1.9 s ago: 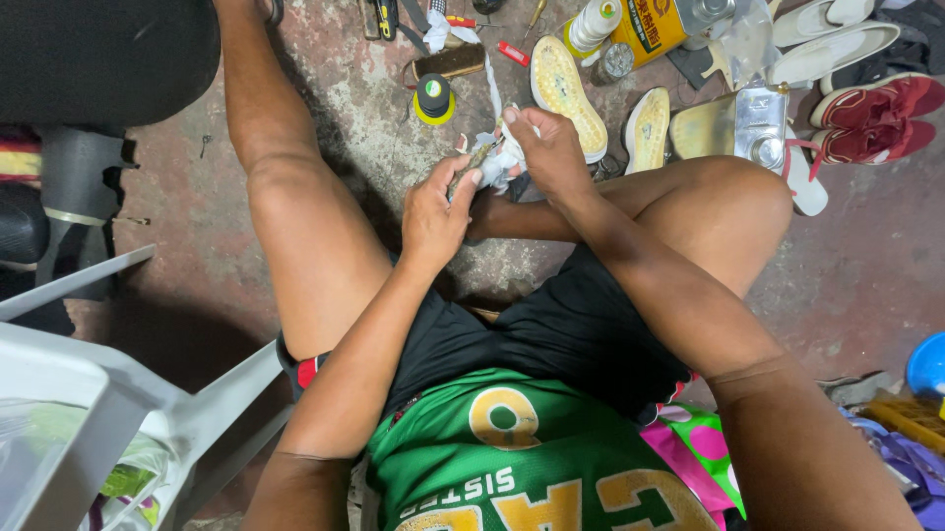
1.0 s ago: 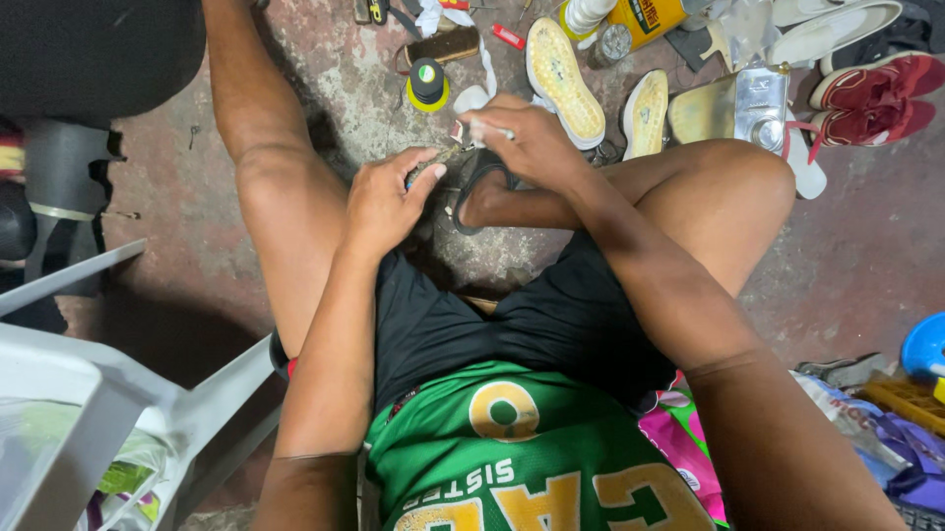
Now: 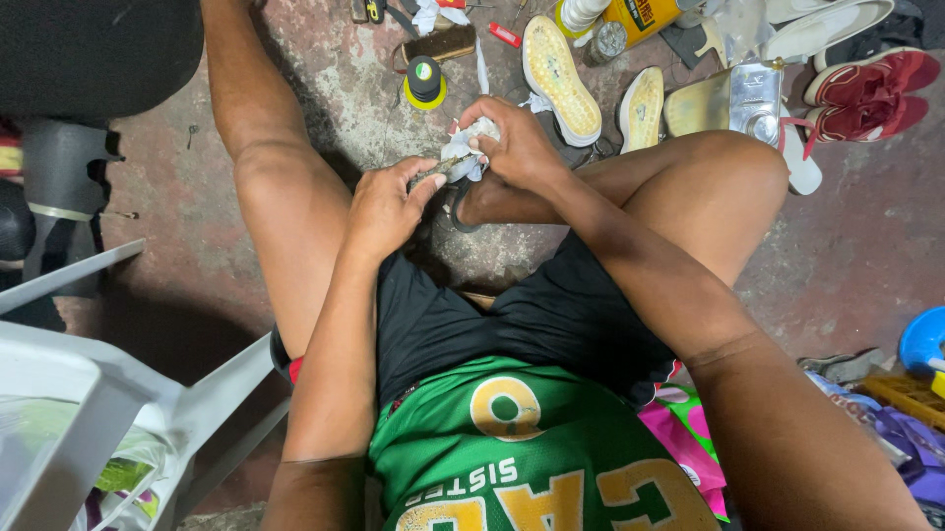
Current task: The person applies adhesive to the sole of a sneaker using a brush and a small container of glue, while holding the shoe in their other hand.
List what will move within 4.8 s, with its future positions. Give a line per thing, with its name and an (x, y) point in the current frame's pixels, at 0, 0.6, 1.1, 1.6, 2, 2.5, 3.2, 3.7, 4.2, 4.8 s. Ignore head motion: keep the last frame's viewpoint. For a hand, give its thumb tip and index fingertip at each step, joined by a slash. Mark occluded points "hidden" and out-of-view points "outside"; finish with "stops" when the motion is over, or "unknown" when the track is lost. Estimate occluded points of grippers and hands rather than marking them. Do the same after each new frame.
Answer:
glue-crusted toothbrush: (434, 170) (404, 178) (384, 135) (387, 140) (407, 155) (428, 156) (427, 182) (527, 129) (763, 250) (716, 176)
white cloth rag: (468, 149) (475, 138) (446, 172) (454, 167) stops
left hand: (441, 178)/(433, 163) (409, 193)/(407, 179) (356, 154)/(389, 159) (366, 154)/(397, 160) (401, 168)/(409, 161) (415, 177)/(415, 168) (422, 191)/(426, 184) (432, 191)/(440, 189) (555, 351)/(591, 370) (580, 310)/(630, 301)
right hand: (476, 144)/(464, 130) (490, 119)/(490, 102) (451, 174)/(436, 152) (453, 189)/(438, 175) (451, 139)/(447, 131) (463, 136)/(462, 135) (457, 153)/(453, 154) (529, 129)/(511, 117) (784, 231)/(735, 232) (698, 189)/(672, 192)

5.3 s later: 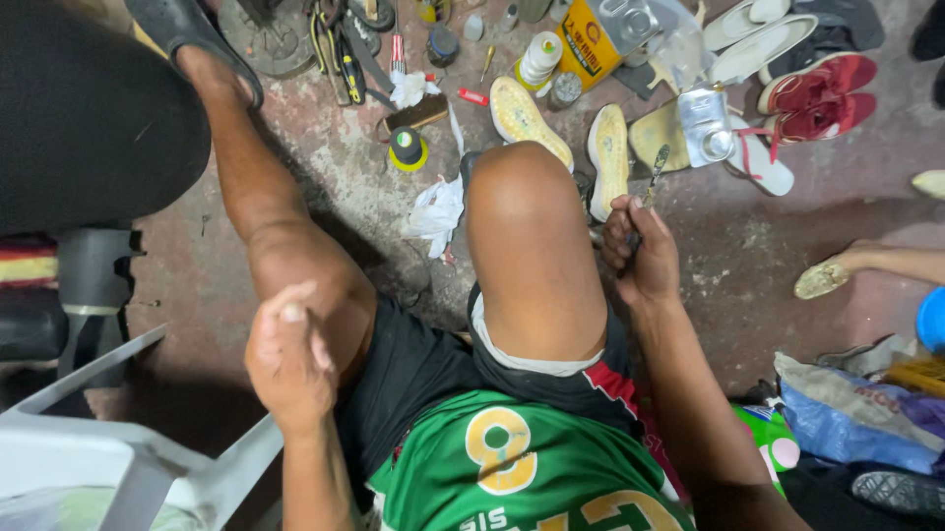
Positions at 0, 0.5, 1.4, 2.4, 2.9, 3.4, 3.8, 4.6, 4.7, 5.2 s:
glue-crusted toothbrush: (647, 196) (653, 195) (625, 145) (657, 83) stops
small glue jar: (563, 90) (563, 90) (563, 90) (550, 91) (517, 116) (431, 150) (427, 132) (347, 137) (349, 135) (377, 108)
round metal can lid: hidden hidden hidden hidden hidden (521, 122) (677, 108) (681, 113) (676, 105) (678, 99)
left hand: (293, 307)/(310, 291) (292, 299)/(324, 296) (346, 193)/(347, 180) (388, 153)/(386, 145) (447, 117)/(434, 99) (402, 128)/(425, 130) (400, 116)/(431, 110) (306, 132)/(357, 124) (306, 128)/(362, 122) (348, 87)/(374, 89)
right hand: (636, 204)/(620, 209) (650, 163)/(638, 167) (611, 128)/(598, 134) (553, 107)/(549, 68) (523, 120)/(535, 103) (521, 134)/(530, 126) (655, 126)/(684, 112) (692, 115)/(708, 112) (689, 115)/(700, 102) (668, 113)/(682, 107)

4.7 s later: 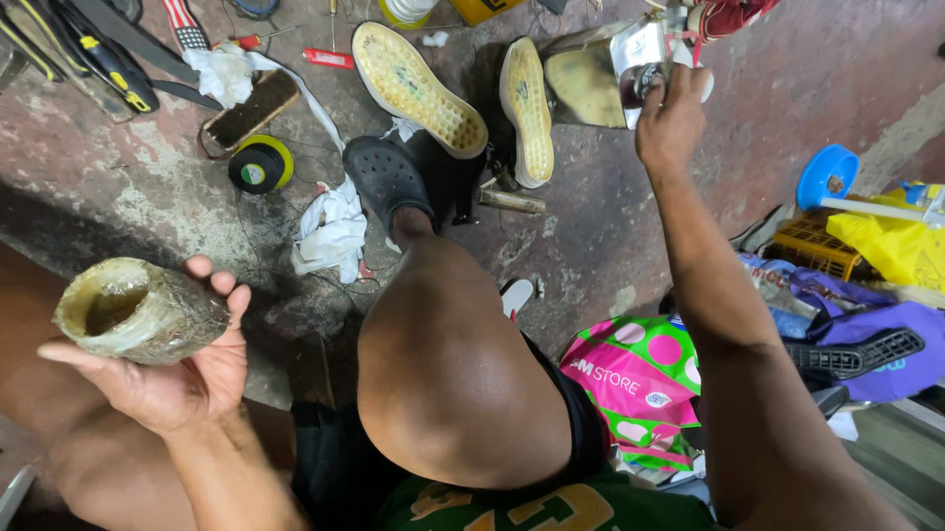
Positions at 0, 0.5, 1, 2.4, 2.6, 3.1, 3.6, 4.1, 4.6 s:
small glue jar: (142, 311) (174, 304) (193, 312) outside outside outside outside outside outside
yellow Greco adhesive can: (484, 9) (484, 9) (484, 9) outside outside outside outside outside outside
left hand: (45, 358)/(155, 285) (91, 338)/(149, 257) (192, 355)/(166, 259) outside outside outside outside outside outside
right hand: (657, 87)/(674, 67) (626, 78)/(646, 70) (553, 35)/outside outside outside outside outside outside outside

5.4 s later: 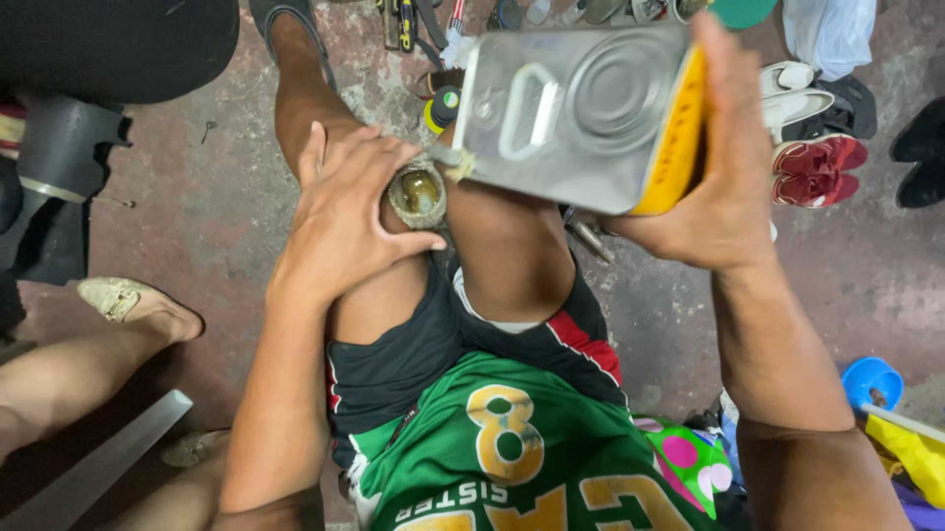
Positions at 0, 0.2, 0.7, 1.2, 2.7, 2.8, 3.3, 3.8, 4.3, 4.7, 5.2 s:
yellow Greco adhesive can: (579, 121) (567, 121) (538, 121) (529, 120) (542, 124) (543, 126) (537, 124) (538, 127) (527, 123) (529, 127) (537, 126)
dark glue-crusted can stopper: (449, 158) (449, 158) (409, 175) (205, 161) (332, 162) (332, 161) (329, 161) stops
left hand: (435, 239)/(411, 146) (440, 210)/(415, 137) (407, 180)/(408, 168) (166, 175)/(187, 168) (321, 169)/(324, 157) (321, 168)/(323, 156) (317, 168)/(319, 155) (317, 168)/(320, 156) (319, 168)/(322, 156) (316, 168)/(320, 154) (312, 173)/(318, 160)
right hand: (592, 201)/(721, 44) (575, 199)/(682, 42) (559, 220)/(641, 33) (550, 201)/(620, 37) (555, 176)/(572, 22) (558, 179)/(567, 25) (555, 172)/(569, 15) (559, 173)/(567, 23) (555, 170)/(584, 16) (558, 182)/(597, 21) (556, 203)/(622, 28)

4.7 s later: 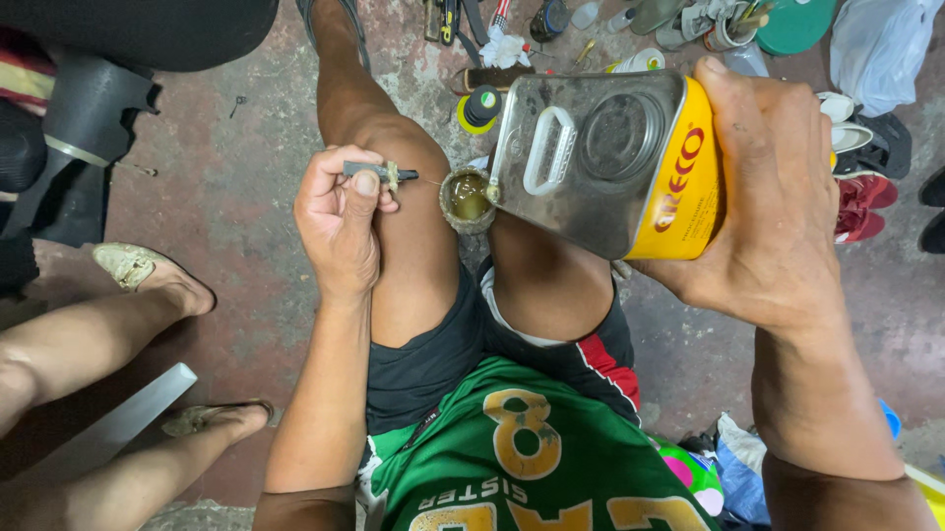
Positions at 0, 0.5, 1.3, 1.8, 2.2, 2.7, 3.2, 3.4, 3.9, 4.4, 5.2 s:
small glue jar: (468, 201) (468, 201) (468, 201) (468, 201) (468, 201) (468, 201) (468, 201) (468, 201) (468, 201) (493, 203) (456, 78)
yellow Greco adhesive can: (608, 167) (612, 167) (651, 158) (764, 189) (759, 191) (776, 195) (761, 203) (778, 194) (765, 201) (785, 213) outside
dark glue-crusted can stopper: (380, 173) (382, 172) (391, 168) (384, 182) (509, 200) (597, 179) (604, 189) (621, 204) (580, 172) (580, 172) hidden
left hand: (367, 175)/(371, 159) (363, 180)/(369, 165) (371, 178)/(379, 162) (362, 198)/(354, 155) (490, 245)/(470, 196) (611, 207)/(634, 152) (638, 220)/(667, 176) (649, 238)/(690, 198) (587, 258)/(583, 127) (506, 243)/(492, 162) (498, 120)/(447, 43)
right hand: (624, 222)/(716, 72) (616, 242)/(738, 81) (641, 248)/(790, 66) (710, 308)/(821, 162) (709, 297)/(822, 155) (728, 302)/(873, 154) (723, 308)/(866, 158) (721, 306)/(866, 154) (720, 317)/(932, 164) (755, 326)/outside outside

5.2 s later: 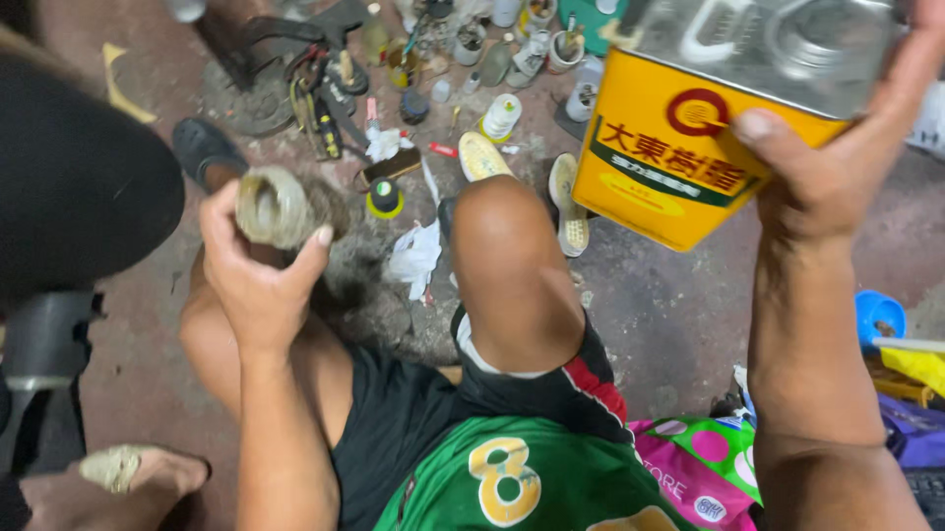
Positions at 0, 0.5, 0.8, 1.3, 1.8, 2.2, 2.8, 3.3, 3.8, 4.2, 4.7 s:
glue-crusted toothbrush: hidden hidden hidden (614, 105) (634, 134) (648, 156) (655, 138) (547, 186) (525, 178) (541, 192) (632, 223)
small glue jar: (285, 209) (309, 207) (315, 195) (323, 191) (319, 179) (335, 167) (374, 171) (367, 170) (360, 166) (350, 172) (400, 262)
yellow Greco adhesive can: (723, 111) (604, 78) (573, 74) (546, 85) (558, 96) stops
black sneaker with cream sole: (484, 159) (484, 159) (484, 159) (484, 159) (484, 159) (484, 159) (484, 159) (484, 159) (500, 164) (499, 188) (576, 197)
left hand: (330, 225)/(258, 192) (348, 204)/(284, 158) (357, 193)/(302, 135) (361, 191)/(317, 128) (358, 185)/(331, 134) (377, 167)/(324, 118) (399, 179)/(368, 108) (403, 174)/(364, 106) (394, 167)/(353, 108) (390, 179)/(344, 118) (435, 285)/(400, 223)
right hand: (731, 139)/outside (603, 71)/outside (567, 65)/(617, 23) (550, 65)/(603, 49) (579, 111)/(593, 99) (642, 177)/(659, 172) (644, 162)/(644, 164) (551, 206)/(547, 198) (510, 197)/(537, 167) (515, 212)/(537, 210) (609, 246)/(618, 237)

